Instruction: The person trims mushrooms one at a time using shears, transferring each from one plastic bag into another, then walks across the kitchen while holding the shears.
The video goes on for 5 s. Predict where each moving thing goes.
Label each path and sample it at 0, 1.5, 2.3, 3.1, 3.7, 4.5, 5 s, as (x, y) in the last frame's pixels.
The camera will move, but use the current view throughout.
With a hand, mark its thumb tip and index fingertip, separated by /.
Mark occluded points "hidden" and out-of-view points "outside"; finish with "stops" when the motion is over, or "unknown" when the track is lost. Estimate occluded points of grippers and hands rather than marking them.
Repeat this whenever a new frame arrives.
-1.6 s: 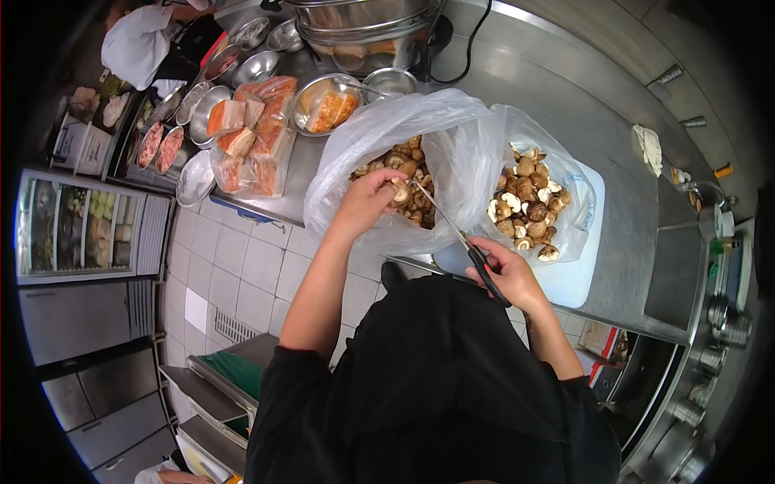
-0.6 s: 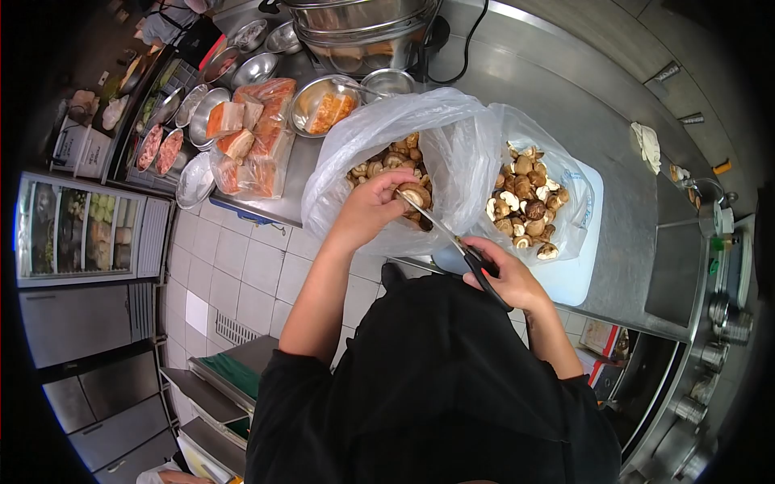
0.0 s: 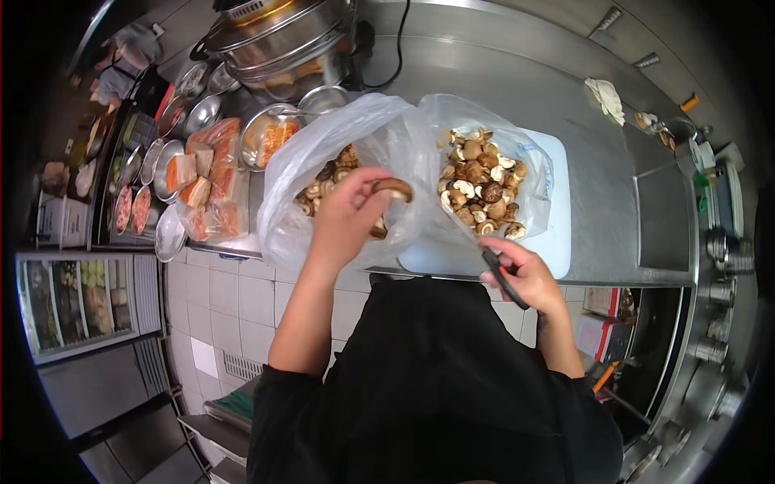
black and red kitchen shears: (480, 246) (455, 234) (420, 232) (427, 246) (509, 235) (512, 219) (466, 235)
brown shiitake mushroom: hidden (359, 180) (360, 198) (369, 211) (448, 196) hidden hidden
left hand: (386, 191)/(391, 171) (356, 194)/(351, 179) (358, 208)/(362, 186) (362, 219)/(368, 189) (442, 192)/(446, 171) (382, 215)/(378, 190) (344, 172)/(351, 182)
right hand: (481, 275)/(479, 239) (466, 270)/(464, 229) (439, 257)/(433, 228) (439, 278)/(435, 240) (506, 263)/(509, 228) (506, 247)/(511, 213) (474, 270)/(473, 228)

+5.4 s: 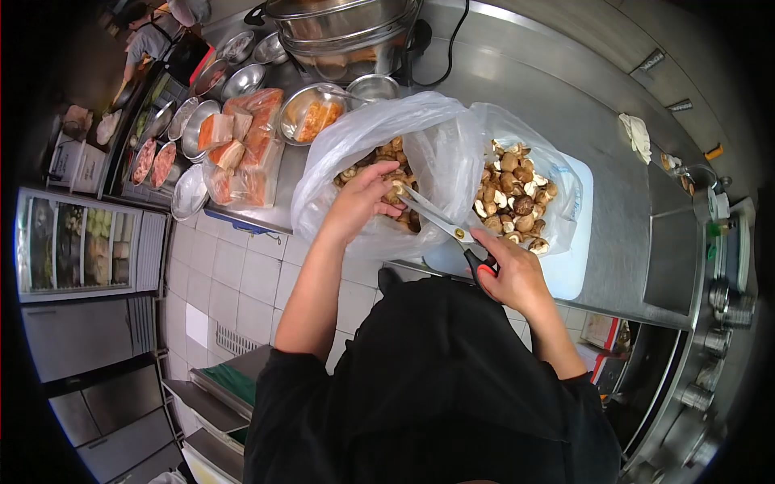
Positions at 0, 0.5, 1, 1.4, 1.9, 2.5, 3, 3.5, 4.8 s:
black and red kitchen shears: (461, 236) (449, 241) (454, 242) (450, 242) (452, 245) (455, 247) (458, 243) (451, 247) (541, 224)
brown shiitake mushroom: (392, 190) (389, 197) (392, 202) (394, 205) (397, 198) (396, 198) (398, 197) (399, 205) hidden
left hand: (389, 175)/(399, 167) (395, 180)/(400, 182) (386, 168)/(401, 188) (391, 168)/(404, 191) (390, 186)/(405, 181) (388, 193)/(402, 182) (390, 196)/(402, 176) (394, 204)/(407, 185) (412, 219)/(410, 205)
right hand: (482, 265)/(479, 228) (470, 271)/(461, 235) (477, 268)/(467, 235) (472, 267)/(461, 234) (459, 272)/(453, 249) (460, 273)/(460, 239) (465, 274)/(467, 236) (459, 279)/(459, 246) (533, 253)/(543, 220)

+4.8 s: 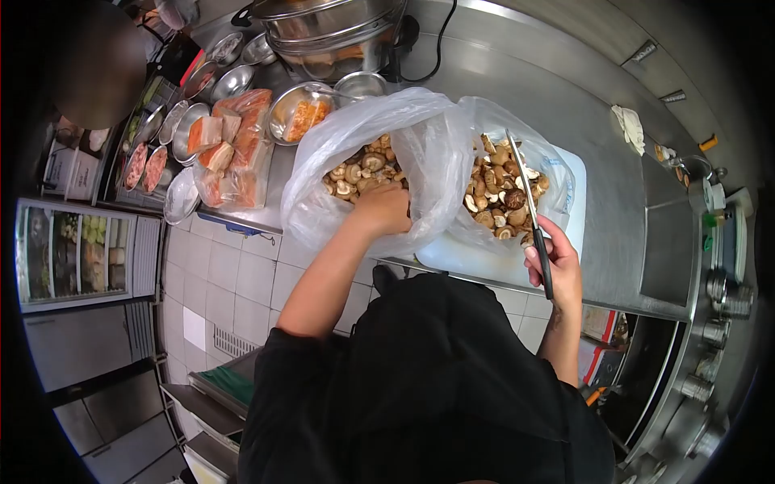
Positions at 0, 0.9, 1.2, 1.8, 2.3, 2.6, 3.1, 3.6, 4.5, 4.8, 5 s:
black and red kitchen shears: (533, 218) (522, 214) (531, 217) (445, 233) (431, 244) (431, 244) (442, 248) (445, 252) (554, 244) (519, 229) (514, 230)
brown shiitake mushroom: hidden hidden (387, 185) (374, 194) (376, 202) (378, 199) (389, 202) (393, 202) hidden hidden hidden
left hand: (402, 215)/(400, 202) (419, 215)/(409, 192) (396, 170)/(390, 172) (364, 189)/(385, 173) (371, 189)/(386, 183) (370, 189)/(384, 184) (379, 208)/(393, 182) (392, 200)/(401, 181) (406, 192)/(400, 189) (398, 214)/(395, 194) (389, 240)/(384, 211)
right hand: (525, 247)/(534, 214) (513, 243)/(523, 208) (519, 248)/(531, 212) (469, 264)/(459, 225) (449, 275)/(444, 239) (442, 273)/(442, 237) (449, 280)/(449, 245) (453, 286)/(454, 253) (542, 265)/(553, 240) (509, 252)/(517, 222) (506, 254)/(513, 222)

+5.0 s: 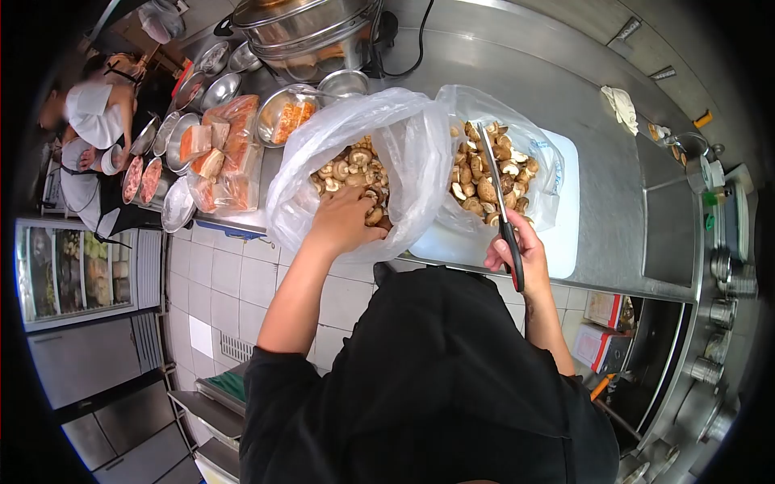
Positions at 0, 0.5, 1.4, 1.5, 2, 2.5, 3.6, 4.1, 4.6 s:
black and red kitchen shears: (503, 214) (504, 211) (445, 236) (439, 233) (426, 230) (428, 229) (438, 220) (426, 225) (436, 229)
brown shiitake mushroom: hidden hidden (367, 182) (368, 180) (369, 187) (370, 186) (361, 192) (365, 201) (354, 192)
left hand: (377, 233)/(371, 204) (368, 212)/(348, 182) (359, 179)/(361, 163) (363, 183)/(367, 159) (365, 194)/(371, 172) (363, 187)/(370, 173) (358, 174)/(365, 178) (366, 181)/(372, 188) (350, 189)/(356, 173)
right hand: (495, 239)/(501, 206) (495, 234)/(503, 204) (459, 267)/(457, 229) (454, 265)/(452, 226) (445, 261)/(439, 225) (443, 257)/(441, 223) (467, 245)/(450, 210) (455, 250)/(439, 217) (444, 260)/(442, 231)

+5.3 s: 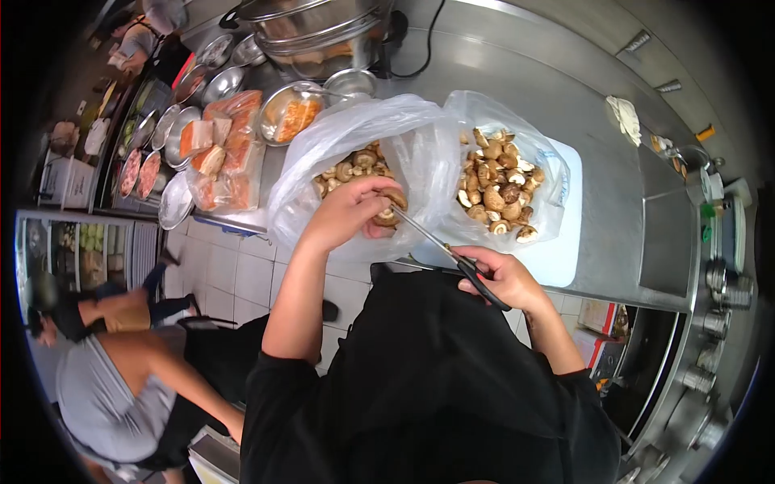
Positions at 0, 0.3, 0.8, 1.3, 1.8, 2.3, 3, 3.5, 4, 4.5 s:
black and red kitchen shears: (448, 249) (539, 237) (547, 228) (493, 219) (463, 231) (443, 234) (445, 229) (444, 231) (441, 232) (424, 232)
brown shiitake mushroom: (389, 206) (486, 172) hidden hidden hidden hidden hidden hidden hidden hidden
left hand: (387, 199)/(398, 188) (487, 170)/(482, 159) (393, 160)/(387, 169) (374, 196)/(370, 182) (363, 186)/(363, 169) (364, 182)/(358, 184) (345, 168)/(353, 178) (352, 176)/(363, 172) (355, 177)/(360, 166) (359, 187)/(361, 177)
right hand: (462, 284)/(456, 246) (534, 260)/(539, 231) (537, 253)/(545, 226) (488, 251)/(493, 209) (467, 266)/(471, 225) (458, 264)/(455, 227) (451, 261)/(453, 221) (452, 264)/(452, 224) (457, 262)/(456, 225) (445, 262)/(437, 228)

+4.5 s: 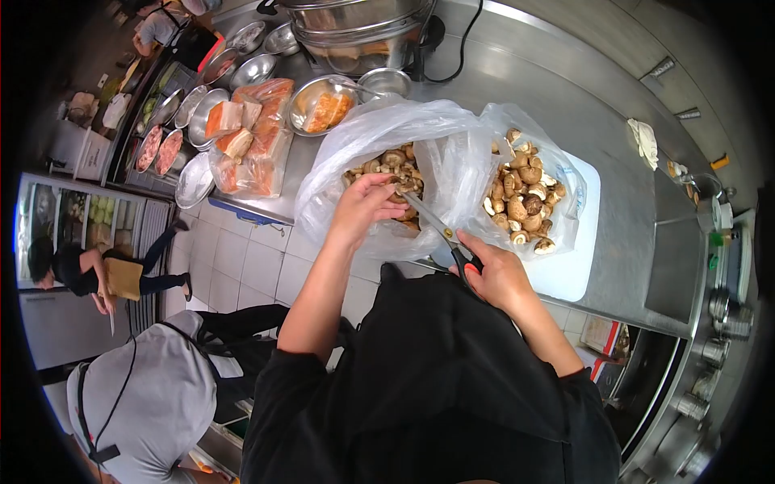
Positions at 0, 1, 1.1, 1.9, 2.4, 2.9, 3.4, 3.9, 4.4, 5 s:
black and red kitchen shears: (449, 235) (462, 248) (467, 250) (558, 258) (518, 244) (465, 243) (460, 237) (456, 239) (462, 243) (534, 249)
brown shiitake mushroom: (400, 192) (413, 205) (421, 208) hidden hidden hidden hidden hidden hidden hidden
brown shiitake mushroom: hidden hidden hidden hidden hidden (399, 185) (397, 195) (397, 195) (412, 204) (487, 189)
left hand: (390, 185)/(391, 175) (407, 205)/(420, 188) (417, 207)/(430, 189) (462, 179)/(474, 169) (380, 198)/(380, 182) (397, 198)/(395, 181) (393, 206)/(400, 184) (391, 201)/(398, 179) (405, 204)/(414, 183) (481, 189)/(487, 176)
right hand: (467, 266)/(462, 232) (471, 280)/(471, 250) (477, 284)/(476, 252) (552, 283)/(559, 257) (515, 273)/(517, 234) (474, 275)/(477, 236) (471, 268)/(475, 233) (463, 266)/(465, 240) (470, 275)/(471, 239) (535, 281)/(539, 250)

